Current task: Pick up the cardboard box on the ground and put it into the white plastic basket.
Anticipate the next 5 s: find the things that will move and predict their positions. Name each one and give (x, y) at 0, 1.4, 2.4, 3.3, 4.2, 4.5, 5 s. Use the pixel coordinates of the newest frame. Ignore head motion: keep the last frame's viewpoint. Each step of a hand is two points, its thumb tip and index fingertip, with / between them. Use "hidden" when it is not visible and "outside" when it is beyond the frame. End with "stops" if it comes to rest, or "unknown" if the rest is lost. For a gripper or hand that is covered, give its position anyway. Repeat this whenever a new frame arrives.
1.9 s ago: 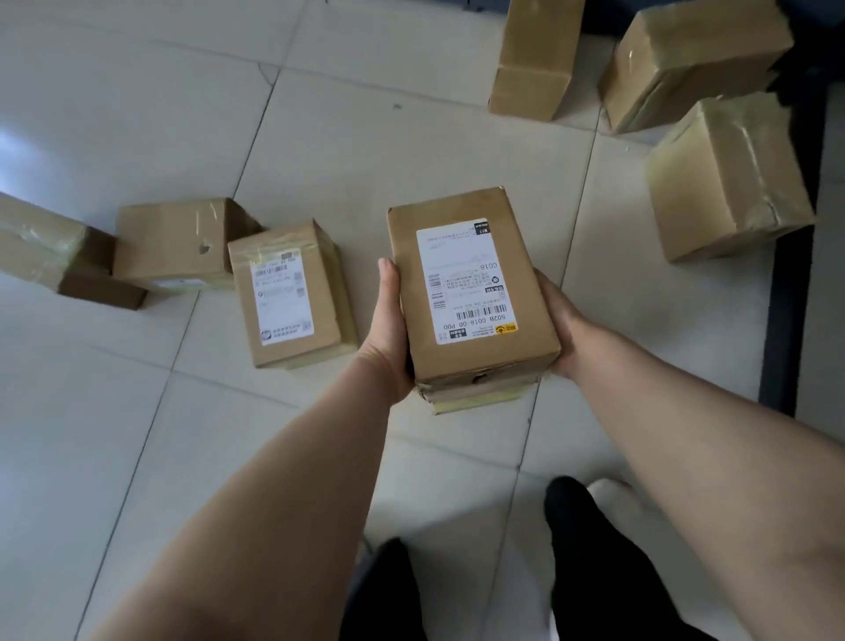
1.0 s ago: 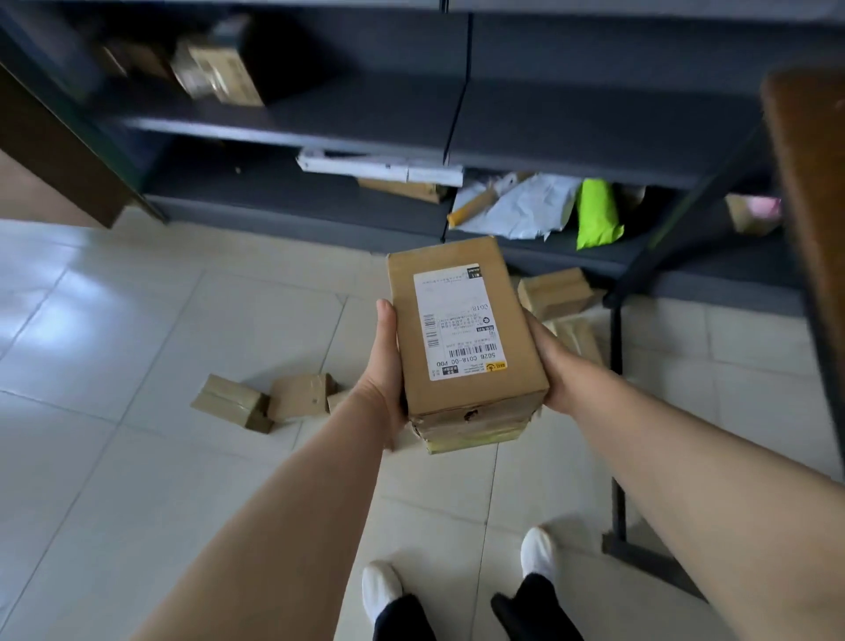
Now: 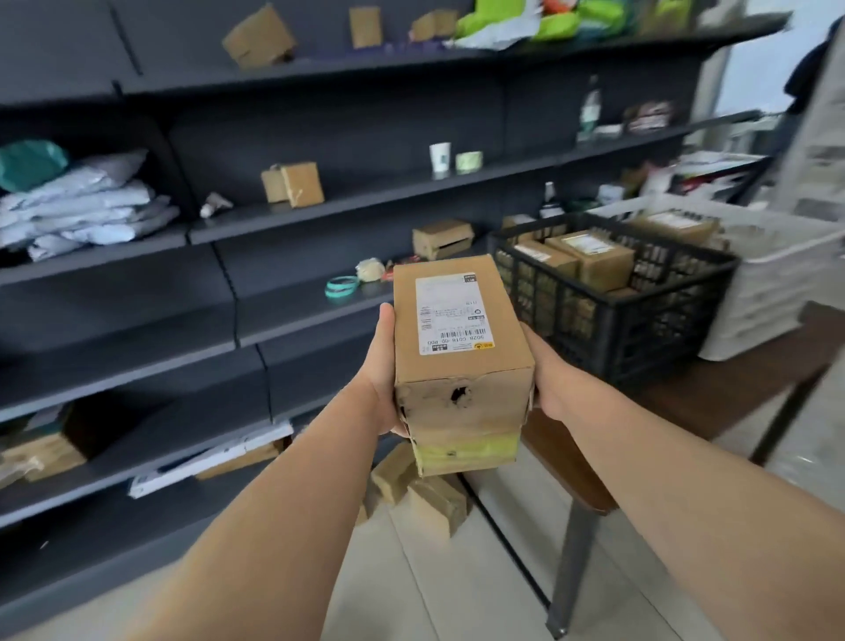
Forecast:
stacked pair of cardboard boxes with white label and hole: (461, 357) outside (696, 180) (697, 192) hidden hidden hidden
left hand: (386, 299)/(447, 344) (821, 101)/outside (652, 159)/(665, 183) (599, 200)/(581, 216) (505, 541)/(517, 549) (419, 613)/(427, 619) outside
right hand: (494, 318)/(483, 336) outside (685, 176)/(674, 192) (621, 192)/(621, 192) (527, 445)/(524, 461) (452, 478)/(445, 498) (355, 488)/(345, 510)

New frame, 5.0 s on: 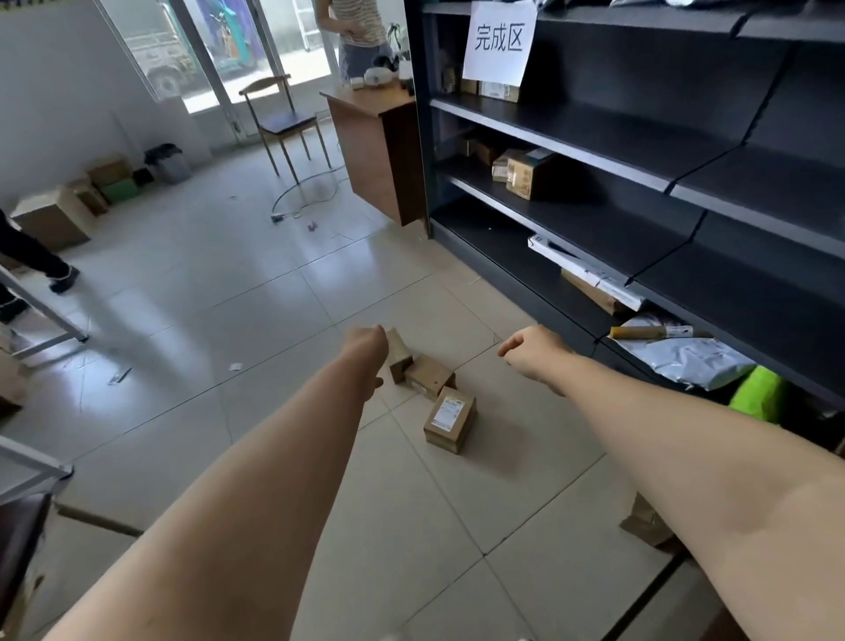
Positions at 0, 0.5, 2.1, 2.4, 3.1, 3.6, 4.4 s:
small cardboard box with wraparound label and handwriting: (429, 377) (429, 377) (429, 377) (430, 371) (459, 362) stops
left hand: (378, 332)/(380, 341) (368, 294)/(366, 299) unknown
right hand: (515, 349)/(497, 350) (457, 313)/(448, 315) (455, 375)/(453, 373) (447, 376)/(448, 366) (461, 364)/(472, 371) (474, 375)/(479, 370) (418, 366)/(421, 356)

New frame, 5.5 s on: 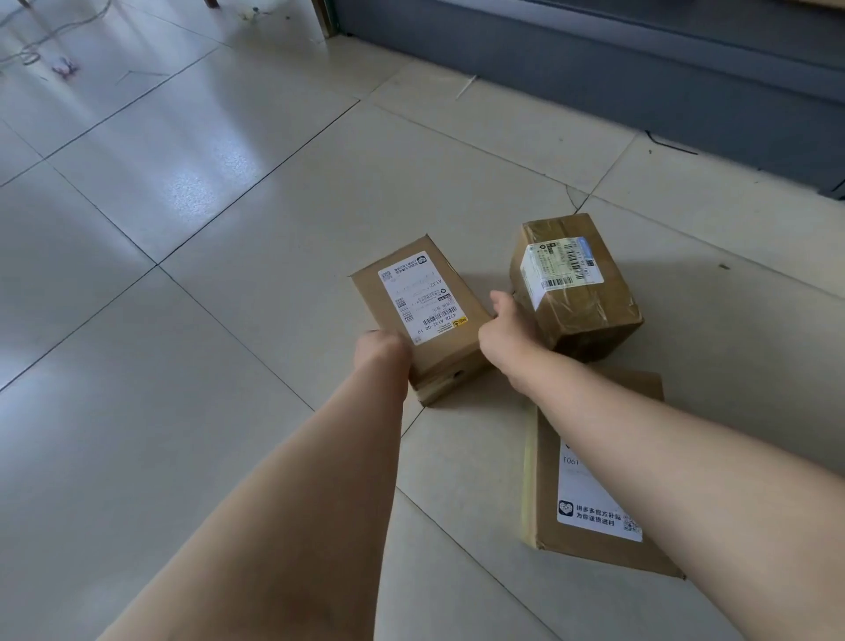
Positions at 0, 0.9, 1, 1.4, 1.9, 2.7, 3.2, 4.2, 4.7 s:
wide cardboard box with large label and yellowish tape: (597, 482) (597, 482) (597, 482) (597, 482) (577, 412) (494, 263) (387, 285) (579, 311) (593, 321)
small cardboard box with wraparound label and handwriting: (576, 284) (610, 282) (612, 284) (627, 258) stops
cardboard box with taped seam, label and end hole: (422, 315) (445, 316) (445, 316) (445, 316) (445, 316) (445, 316) (445, 316) (585, 423) (623, 416)
left hand: (389, 349)/(399, 342) (508, 313)/(534, 290) (509, 319)/(536, 296) (528, 336)/(541, 329) (551, 334)/(526, 381) (410, 209)/(418, 249) (303, 270)/(321, 297) (522, 239)/(558, 297) (527, 263)/(583, 291)
right hand: (494, 327)/(492, 289) (619, 292)/(664, 291) (636, 298)/(668, 301) (674, 325)/(687, 310) (615, 386)/(621, 403) (554, 190)/(538, 218) (424, 228)/(418, 249) (633, 282)/(600, 328) (654, 299)/(613, 322)

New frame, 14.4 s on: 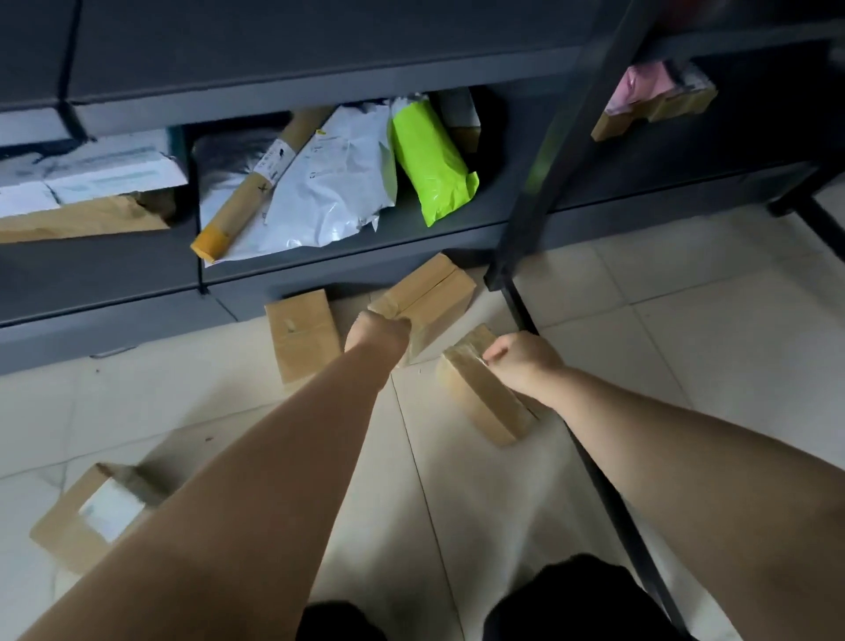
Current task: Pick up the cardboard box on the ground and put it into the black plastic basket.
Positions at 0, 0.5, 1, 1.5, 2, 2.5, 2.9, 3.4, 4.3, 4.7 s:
cardboard box with large label and handwritten 8-1: (486, 386) (482, 386) (437, 401) (449, 397) (457, 397) stops
cardboard box with taped seam and large white label: (425, 301) (425, 301) (425, 301) (425, 301) (416, 303) (424, 313) (416, 320) (372, 357) (387, 363) (387, 363)
small taped cardboard box with side label: (304, 336) (304, 336) (304, 336) (304, 336) (304, 336) (304, 336) (304, 336) (304, 336) (281, 354) (283, 353)
left hand: (399, 320)/(386, 323) (398, 337)/(376, 317) (424, 353)/(424, 372) (410, 372)/(413, 378) (402, 345)/(399, 313) (396, 331)/(373, 306) (395, 314)/(392, 325) (387, 338)/(409, 327) (250, 365)/(246, 363) (313, 395)/(244, 361)
right hand: (490, 358)/(482, 357) (466, 403)/(514, 338) (477, 378)/(480, 373) (489, 354)/(478, 380) (457, 344)/(442, 328) (428, 333)/(438, 307) (429, 349)/(432, 312) (393, 349)/(403, 350) (334, 366)/(319, 360) (300, 397)/(288, 382)

